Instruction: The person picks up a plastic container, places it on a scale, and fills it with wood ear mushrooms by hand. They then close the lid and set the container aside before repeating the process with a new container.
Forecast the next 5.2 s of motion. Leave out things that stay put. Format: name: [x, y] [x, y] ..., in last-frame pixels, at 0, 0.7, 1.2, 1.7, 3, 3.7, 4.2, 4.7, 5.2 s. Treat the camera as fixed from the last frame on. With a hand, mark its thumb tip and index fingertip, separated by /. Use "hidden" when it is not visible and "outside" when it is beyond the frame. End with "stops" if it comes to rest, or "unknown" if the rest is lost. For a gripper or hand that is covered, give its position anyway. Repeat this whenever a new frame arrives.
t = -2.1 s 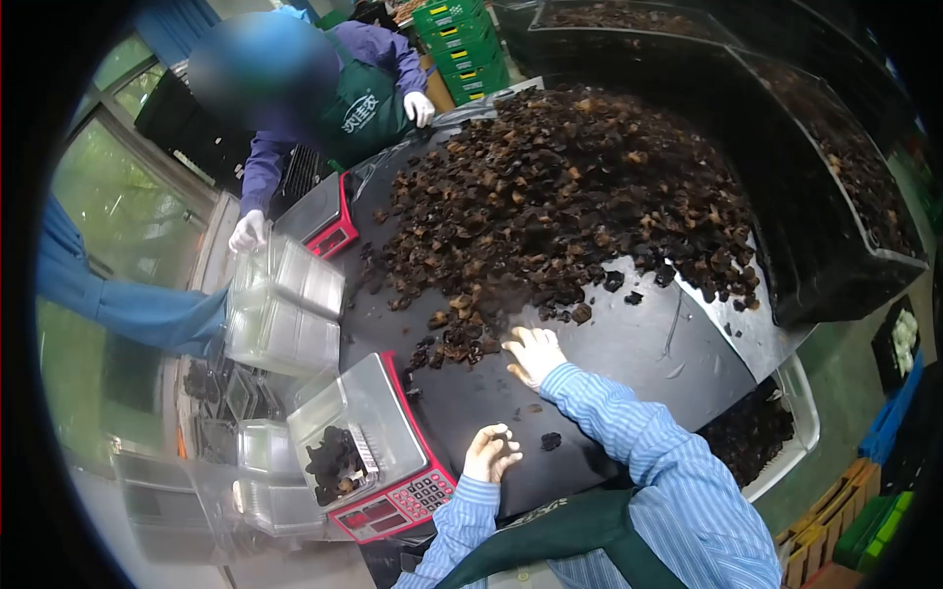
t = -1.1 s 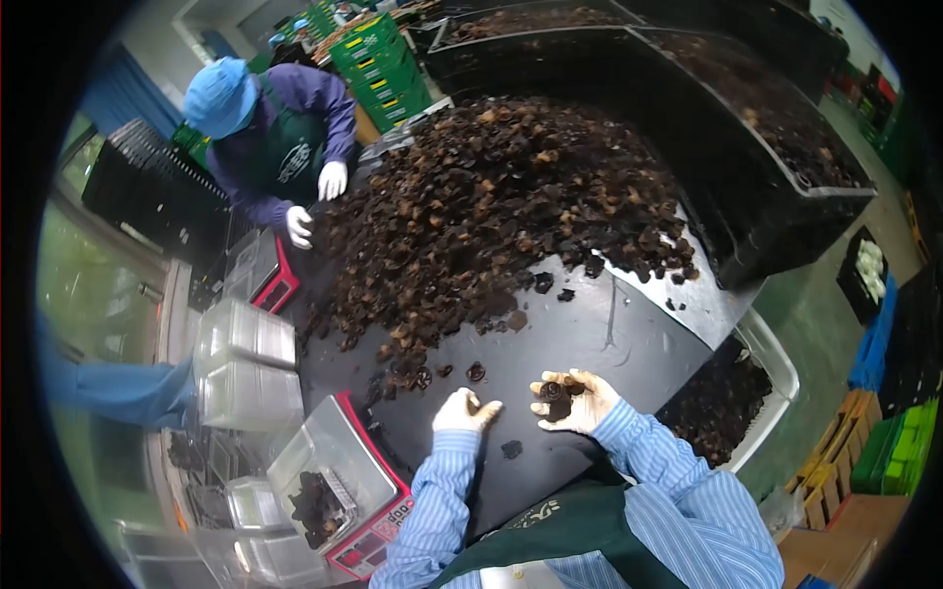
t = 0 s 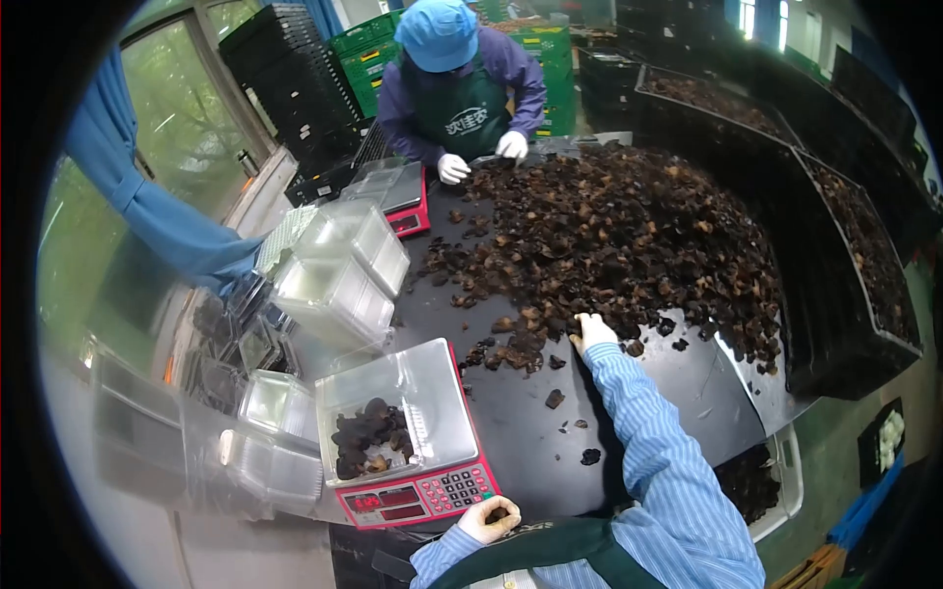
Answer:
few wood ear mushroom pieces: [581, 324] [367, 433] hidden hidden hidden hidden hidden hidden hidden
left hand: [518, 520]/[515, 513] [339, 439]/[348, 426] [358, 452]/[339, 424] [543, 428]/[544, 400] [326, 447]/[320, 432] [311, 480]/[295, 463] [384, 470]/[341, 429] [391, 471]/[350, 434] [346, 492]/[326, 470]
right hand: [572, 339]/[579, 320] [383, 455]/[362, 427] [580, 412]/[581, 398] [585, 359]/[584, 346] [404, 414]/[405, 406] [468, 399]/[458, 386] [426, 464]/[412, 446] [395, 440]/[384, 431] [485, 366]/[478, 349]

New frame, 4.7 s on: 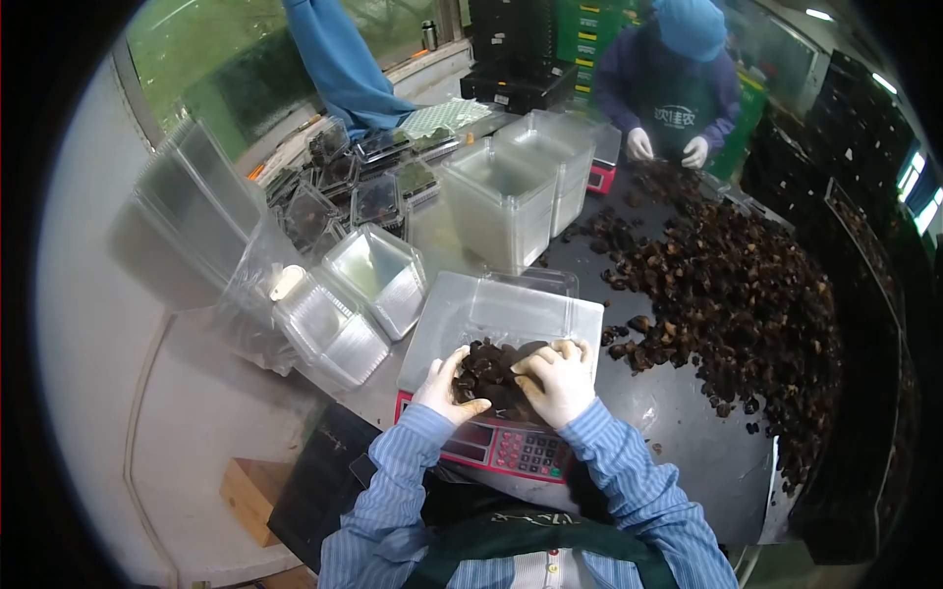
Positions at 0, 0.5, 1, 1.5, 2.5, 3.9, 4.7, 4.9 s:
clear plastic clamshell container: [501, 371] [507, 374] [507, 374] [515, 381] [519, 422] [515, 380] stops
left hand: [485, 406]/[463, 348] [419, 403]/[409, 370] [429, 391]/[445, 400] [459, 420]/[451, 409] [500, 457]/[458, 379] [497, 419]/[460, 370] [495, 410]/[483, 371] [501, 409]/[492, 374]
right hand: [523, 382]/[520, 368] [639, 357]/[644, 339] [584, 359]/[583, 326] [570, 418]/[573, 400] [593, 449]/[594, 439] [550, 394]/[554, 392] [535, 404]/[551, 390] [548, 410]/[556, 393]

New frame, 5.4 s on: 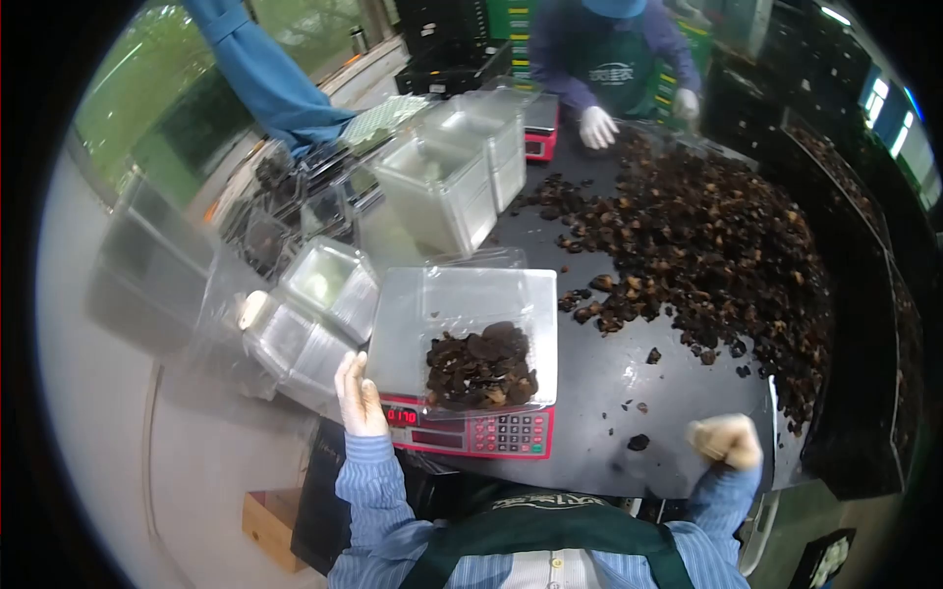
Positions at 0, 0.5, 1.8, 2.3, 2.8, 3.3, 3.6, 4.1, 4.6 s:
left hand: [366, 379]/[360, 356] [358, 390]/[346, 371] [433, 403]/[426, 363] [443, 394]/[423, 354] [451, 396]/[421, 362] [459, 391]/[428, 358] [411, 399]/[364, 369] [430, 404]/[411, 382] [438, 403]/[431, 393]
right hand: [732, 456]/[714, 452] [587, 408]/[587, 401] [584, 378]/[580, 377] [682, 360]/[677, 358] [595, 290]/[589, 279] [520, 377]/[499, 352] [572, 337]/[563, 321] [534, 291]/[544, 261] [548, 385]/[550, 361]

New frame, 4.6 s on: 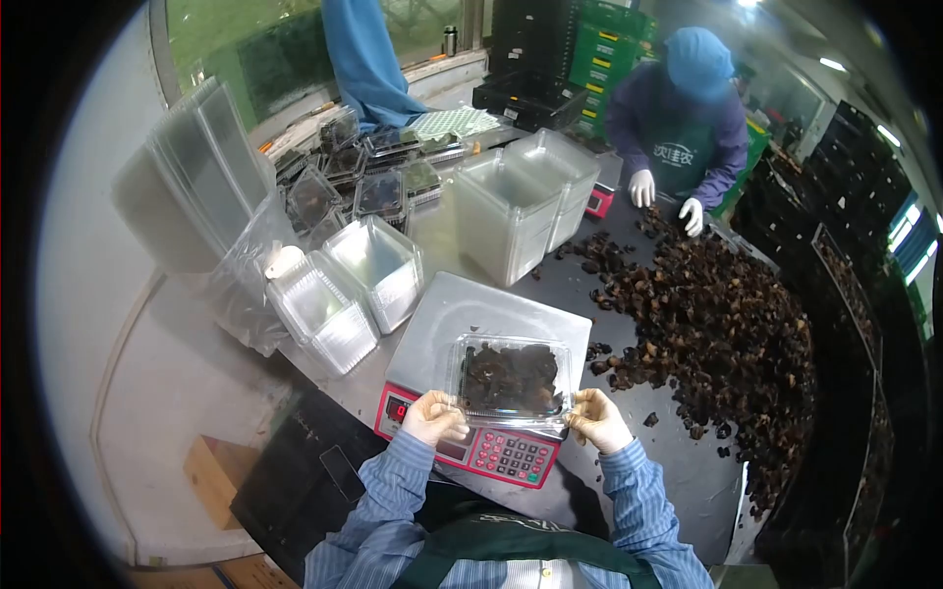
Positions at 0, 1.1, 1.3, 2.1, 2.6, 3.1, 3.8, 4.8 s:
clear plastic clamshell container: [510, 380] [463, 334] [339, 157] hidden hidden hidden hidden hidden
clear plastic clamshell container: hidden hidden hidden [315, 298] [350, 200] [441, 340] stops
left hand: [455, 413]/[451, 401] [421, 329]/[412, 304] [299, 217]/[299, 217] [294, 269]/[291, 261] [303, 251]/[293, 243] [399, 353]/[386, 317] [628, 544]/[653, 496] [629, 444]/[638, 427]
right hand: [565, 421]/[571, 400] [578, 454]/[574, 435] [585, 448]/[582, 428] [590, 465]/[586, 448] [583, 473]/[576, 457] [607, 474]/[609, 467] [635, 507]/[637, 504] [725, 475]/[727, 468]

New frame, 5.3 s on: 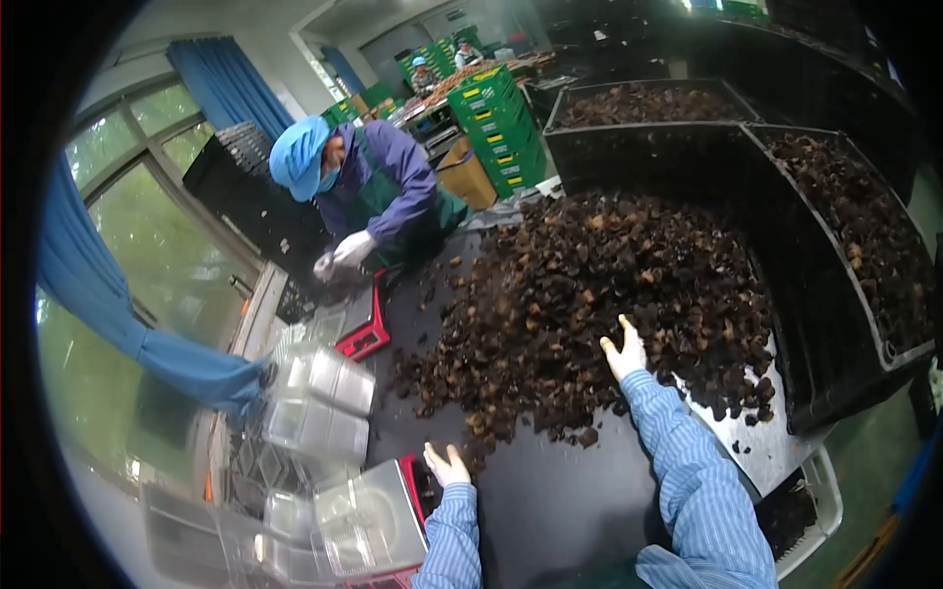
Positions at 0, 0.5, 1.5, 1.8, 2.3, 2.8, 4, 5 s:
heap of wood ear mushrooms: [545, 380] [533, 378] [540, 464] stops
left hand: [451, 447]/[424, 442] [495, 397]/[484, 379] [524, 527]/[497, 496] [532, 567]/[522, 546] [533, 566]/[493, 531] [529, 578]/[493, 545] [533, 551]/[526, 541] [481, 547]/[473, 534]
right hand: [602, 342]/[620, 317] [557, 369]/[559, 344] [589, 464]/[582, 434] [573, 564]/[553, 549] [543, 545]/[531, 512] [587, 549]/[588, 520] [601, 510]/[596, 502] [681, 560]/[689, 538]

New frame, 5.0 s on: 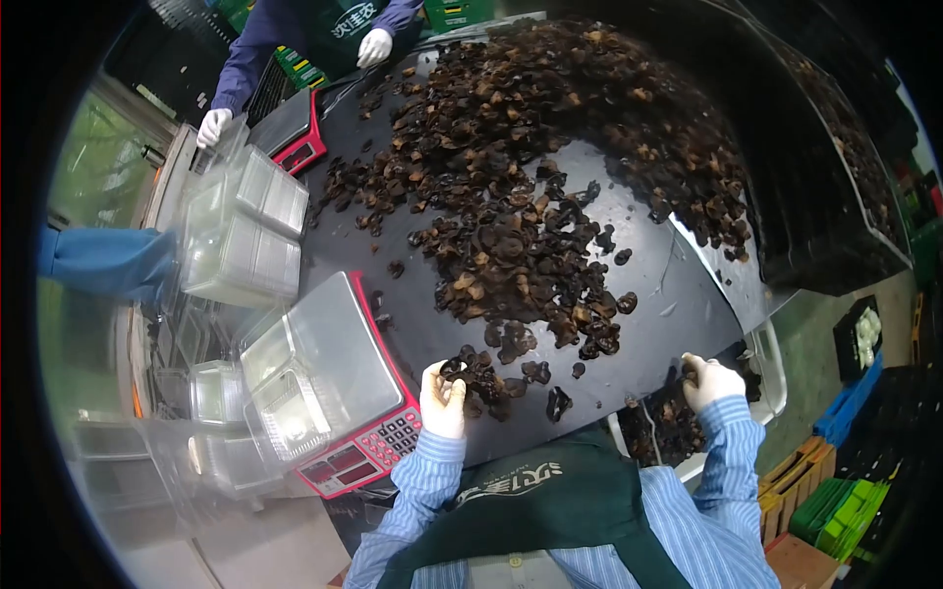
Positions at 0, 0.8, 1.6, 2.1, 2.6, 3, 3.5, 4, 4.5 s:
handful of wood ear mushrooms: [474, 381] [472, 386] [484, 384] [499, 372] [530, 378] [515, 377] [496, 394] [274, 428] [285, 418]
left hand: [461, 380]/[450, 363] [459, 388]/[447, 372] [495, 406]/[480, 371] [478, 373]/[465, 349] [503, 387]/[503, 372] [495, 375]/[463, 347] [489, 384]/[477, 369] [243, 417]/[250, 406] [271, 423]/[246, 401]
right hand: [688, 384]/[691, 361] [680, 375]/[689, 348] [579, 381]/[580, 349] [536, 417]/[522, 394] [561, 399]/[566, 351] [538, 411]/[536, 339] [488, 408]/[481, 374] [276, 443]/[240, 394] [353, 384]/[334, 353]

